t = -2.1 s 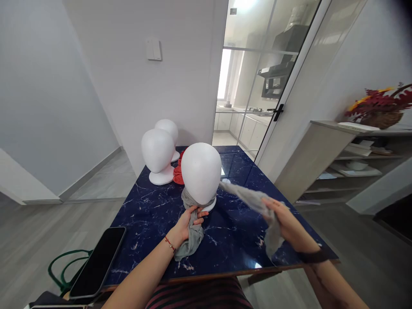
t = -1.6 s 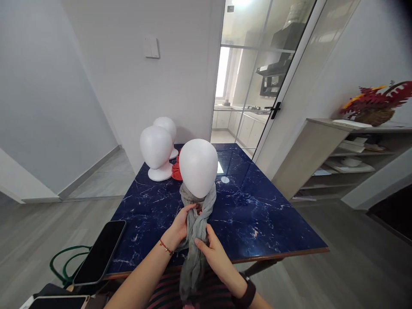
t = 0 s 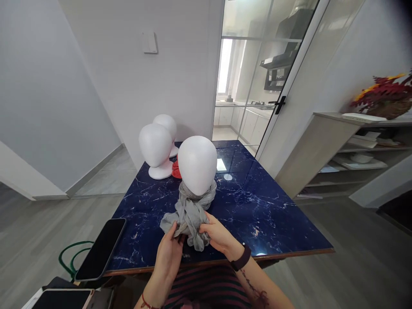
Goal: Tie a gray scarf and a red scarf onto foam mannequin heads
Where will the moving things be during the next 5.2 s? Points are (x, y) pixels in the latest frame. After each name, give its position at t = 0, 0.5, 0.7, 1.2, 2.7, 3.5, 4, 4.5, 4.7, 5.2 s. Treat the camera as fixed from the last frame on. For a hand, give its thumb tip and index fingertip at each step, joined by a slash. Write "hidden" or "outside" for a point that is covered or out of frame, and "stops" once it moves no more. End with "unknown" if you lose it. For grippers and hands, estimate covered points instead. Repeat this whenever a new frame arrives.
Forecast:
gray scarf: (192, 215) (193, 208) (194, 208) (203, 213) (204, 211) (196, 206) (200, 205) stops
left hand: (178, 224)/(180, 218) (155, 209)/(157, 204) (180, 208)/(182, 203) (196, 218)/(202, 209) (195, 213)/(200, 210) (193, 209)/(194, 206) (197, 207)/(195, 206) (198, 209)/(197, 204) (199, 212)/(197, 211) (196, 209)/(195, 207)
right hand: (201, 232)/(191, 215) (210, 229)/(203, 215) (209, 230)/(202, 219) (208, 235)/(198, 220) (210, 227)/(202, 214) (205, 217)/(193, 212) (211, 215)/(200, 208) (212, 215)/(202, 209) (213, 214)/(204, 209) (214, 210)/(206, 207)

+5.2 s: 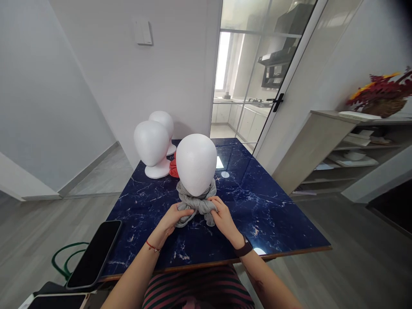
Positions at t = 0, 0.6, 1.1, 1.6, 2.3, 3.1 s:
gray scarf: (199, 205) (198, 202) (196, 198) (199, 211) (199, 216) (197, 215)
left hand: (195, 210)/(194, 207) (191, 203)/(187, 205) (168, 198)/(166, 203) (196, 220)/(196, 223) (202, 200)/(196, 212) (193, 205)/(188, 204)
right hand: (214, 210)/(206, 208) (215, 205)/(210, 202) (219, 197)/(218, 195) (210, 209)/(208, 202) (202, 202)/(206, 212) (199, 202)/(198, 203)

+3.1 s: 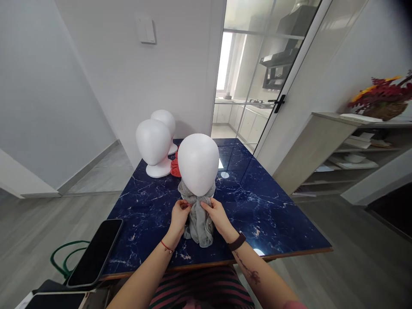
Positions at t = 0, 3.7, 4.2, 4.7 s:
gray scarf: (199, 215) (236, 161) (237, 156) (237, 156)
white foam mannequin head: (198, 164) (241, 130) (237, 130) (237, 130)
left hand: (195, 205)/(189, 203) (231, 155)/(233, 146) (241, 167)/(243, 163) (218, 180)/(222, 176)
right hand: (201, 201)/(200, 202) (238, 147)/(241, 144) (246, 151)/(248, 149) (231, 169)/(232, 167)

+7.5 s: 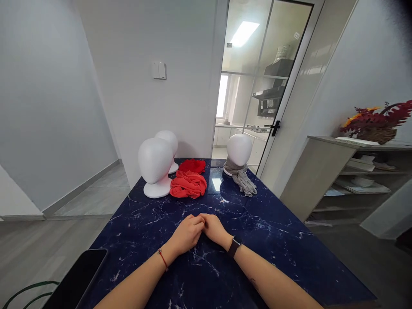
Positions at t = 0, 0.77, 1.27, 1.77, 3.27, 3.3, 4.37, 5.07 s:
white foam mannequin head: (155, 163) (156, 162) (155, 163) (156, 163) (189, 178) stops
coral red scarf: (189, 185) (188, 185) (188, 186) (188, 186) (234, 195) (234, 195) (239, 203) (244, 218)
left hand: (201, 228)/(204, 234) (159, 189)/(152, 186) (167, 182)/(152, 178) (166, 183)/(154, 180) (199, 208)/(181, 196) (198, 207)/(181, 196) (228, 235)/(229, 214) (234, 237)/(238, 235)
right hand: (200, 224)/(197, 226) (189, 197)/(190, 182) (194, 192)/(192, 187) (199, 188)/(197, 185) (242, 202)/(235, 194) (241, 202)/(235, 196) (241, 196)/(236, 199) (252, 189)/(251, 199)

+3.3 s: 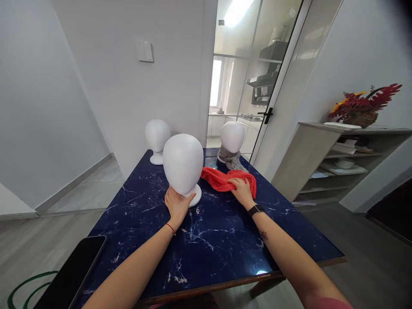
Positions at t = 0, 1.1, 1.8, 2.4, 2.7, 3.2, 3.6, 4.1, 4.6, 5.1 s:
coral red scarf: (227, 181) (232, 186) (236, 199) (240, 206) (239, 210) (237, 214) (234, 229) (235, 230) (235, 229) (222, 234)
left hand: (193, 193)/(175, 183) (221, 216)/(222, 197) (226, 217)/(230, 214) (239, 252)/(245, 234) (229, 212)/(229, 199) (227, 206)/(227, 208) (221, 202)/(229, 208) (229, 212)/(221, 190) (219, 202)/(219, 197) (179, 190)/(182, 192)
right hand: (234, 186)/(228, 181) (233, 180)/(229, 183) (244, 174)/(243, 183) (257, 173)/(256, 169) (242, 186)/(237, 184) (213, 222)/(206, 225) (236, 190)/(239, 182) (226, 197)/(224, 193) (222, 197)/(220, 189) (264, 296)/(218, 248)

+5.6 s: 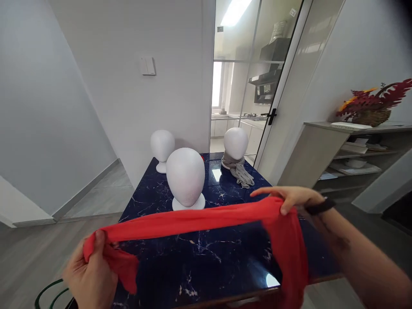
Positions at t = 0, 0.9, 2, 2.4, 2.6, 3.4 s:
coral red scarf: (216, 217) (232, 202) (222, 212) (212, 201) (212, 170) (218, 164)
left hand: (104, 231)/(103, 236) (171, 269)/(180, 258) (175, 236)/(185, 233) (144, 232)/(152, 220) (129, 214)/(127, 210) (154, 179)/(157, 177)
right hand: (282, 214)/(253, 196) (262, 202)/(258, 200) (230, 229)/(213, 216) (253, 186)/(249, 188) (257, 148)/(249, 146) (221, 155)/(221, 155)

